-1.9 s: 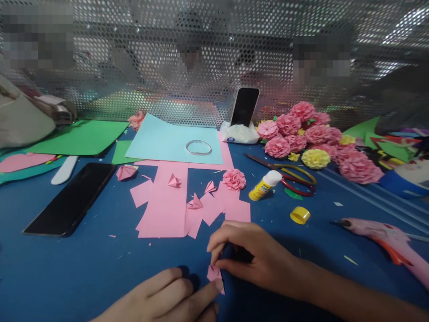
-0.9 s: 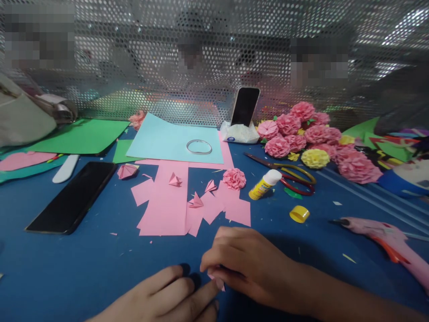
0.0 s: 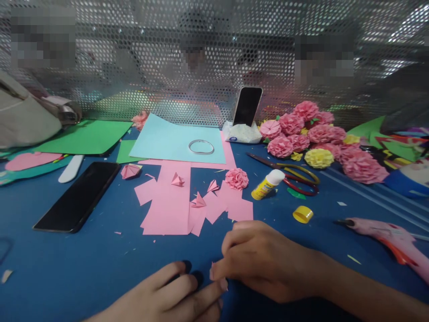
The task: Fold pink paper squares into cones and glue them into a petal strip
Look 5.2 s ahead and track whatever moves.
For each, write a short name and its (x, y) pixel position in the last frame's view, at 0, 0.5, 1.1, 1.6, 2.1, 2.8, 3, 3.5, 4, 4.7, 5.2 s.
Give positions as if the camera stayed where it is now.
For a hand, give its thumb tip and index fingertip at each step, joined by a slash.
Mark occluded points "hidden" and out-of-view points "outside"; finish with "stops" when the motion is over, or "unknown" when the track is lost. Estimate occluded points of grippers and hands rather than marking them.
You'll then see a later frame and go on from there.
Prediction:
left hand: (204, 310)/(219, 302) (206, 302)/(221, 298) (204, 310)/(219, 302) (204, 308)/(219, 300) (204, 309)/(219, 298) (206, 310)/(219, 301) (204, 310)/(219, 299) (205, 311)/(219, 301) (205, 312)/(220, 300) outside/(224, 310) outside/(224, 309)
right hand: (230, 271)/(213, 278) (222, 276)/(213, 260) (222, 271)/(213, 268) (224, 270)/(222, 274) (226, 273)/(222, 278) (236, 252)/(225, 265) (237, 249)/(223, 261) (237, 258)/(224, 270) (236, 267)/(218, 272) (229, 279)/(219, 276) (224, 274)/(230, 268)

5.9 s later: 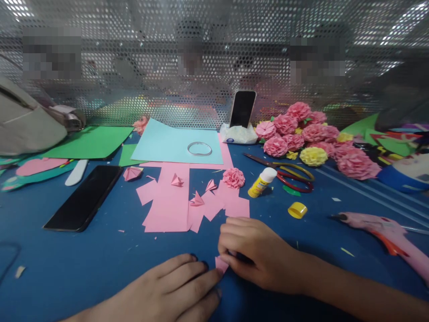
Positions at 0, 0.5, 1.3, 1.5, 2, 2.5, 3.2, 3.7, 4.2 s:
yellow glue stick: (262, 182) (262, 182) (259, 183) (262, 189) (244, 237) (236, 245) (233, 254) (239, 257) (261, 241)
left hand: (202, 309)/(222, 293) (203, 310)/(221, 297) outside/(222, 294) outside/(222, 295) outside/(221, 294) (203, 316)/(220, 295) (205, 317)/(221, 299) outside/(221, 299) outside/(223, 295)
right hand: (223, 257)/(231, 262) (221, 257)/(230, 262) (255, 191)/(253, 182) (258, 196)/(251, 187) (226, 241)/(239, 238) (216, 250)/(238, 246) (215, 257)/(233, 253) (220, 258)/(241, 257) (239, 237)/(254, 242)

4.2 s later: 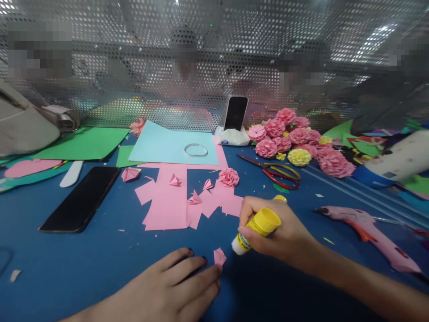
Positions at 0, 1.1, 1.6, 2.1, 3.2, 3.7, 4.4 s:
yellow glue stick: (255, 231) (234, 237) (236, 241) (241, 244) (242, 239) (251, 172) (259, 180)
left hand: (210, 312)/(222, 284) (206, 307)/(221, 286) (208, 312)/(221, 286) (208, 311)/(221, 286) (206, 304)/(222, 285) (207, 299)/(222, 286) (193, 210)/(205, 201)
right hand: (236, 229)/(249, 233) (214, 244)/(232, 241) (218, 248)/(234, 244) (224, 251)/(239, 250) (224, 247)/(240, 246) (254, 173)/(255, 170) (250, 180)/(249, 170)

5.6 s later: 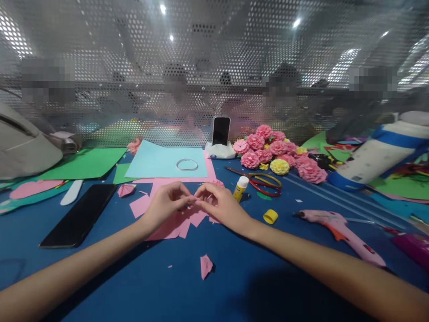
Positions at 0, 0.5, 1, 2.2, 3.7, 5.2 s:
folded pink paper cone: (192, 200) (194, 197) (194, 199) (194, 199) (171, 218) (205, 287)
left hand: (195, 197)/(190, 200) (195, 198)/(195, 193) (196, 201)/(197, 196) (196, 198)/(192, 203) (175, 216)/(169, 217) (207, 286)/(197, 288)
right hand: (195, 201)/(197, 200) (191, 201)/(201, 202) (194, 204)/(198, 202) (196, 201)/(199, 201) (211, 247)/(213, 245) (206, 284)/(210, 286)

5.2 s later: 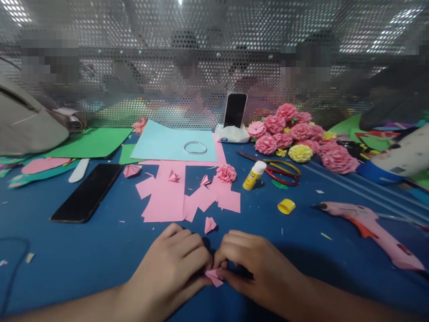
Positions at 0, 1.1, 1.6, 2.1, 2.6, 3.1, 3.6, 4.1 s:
left hand: (216, 274)/(205, 274) (196, 266)/(202, 274) (194, 264)/(206, 273) (202, 261)/(205, 268) (197, 269)/(208, 273) (200, 268)/(208, 272) (198, 277)/(212, 281) (200, 277)/(214, 280)
right hand: (215, 271)/(218, 274) (223, 272)/(228, 287) (220, 275)/(226, 288) (226, 280)/(225, 290) (221, 281)/(224, 281) (222, 281)/(221, 274) (221, 284)/(221, 274) (221, 286)/(226, 279)

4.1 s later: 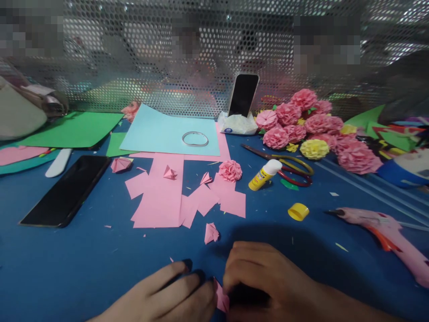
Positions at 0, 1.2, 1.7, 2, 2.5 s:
left hand: (199, 303)/(215, 300) (201, 302)/(214, 299) (205, 312)/(217, 307) (211, 307)/(221, 305) (212, 308)/(229, 307)
right hand: (223, 313)/(229, 304) (220, 292)/(237, 311) outside/(232, 312) outside/(225, 306) (246, 303)/(223, 289)

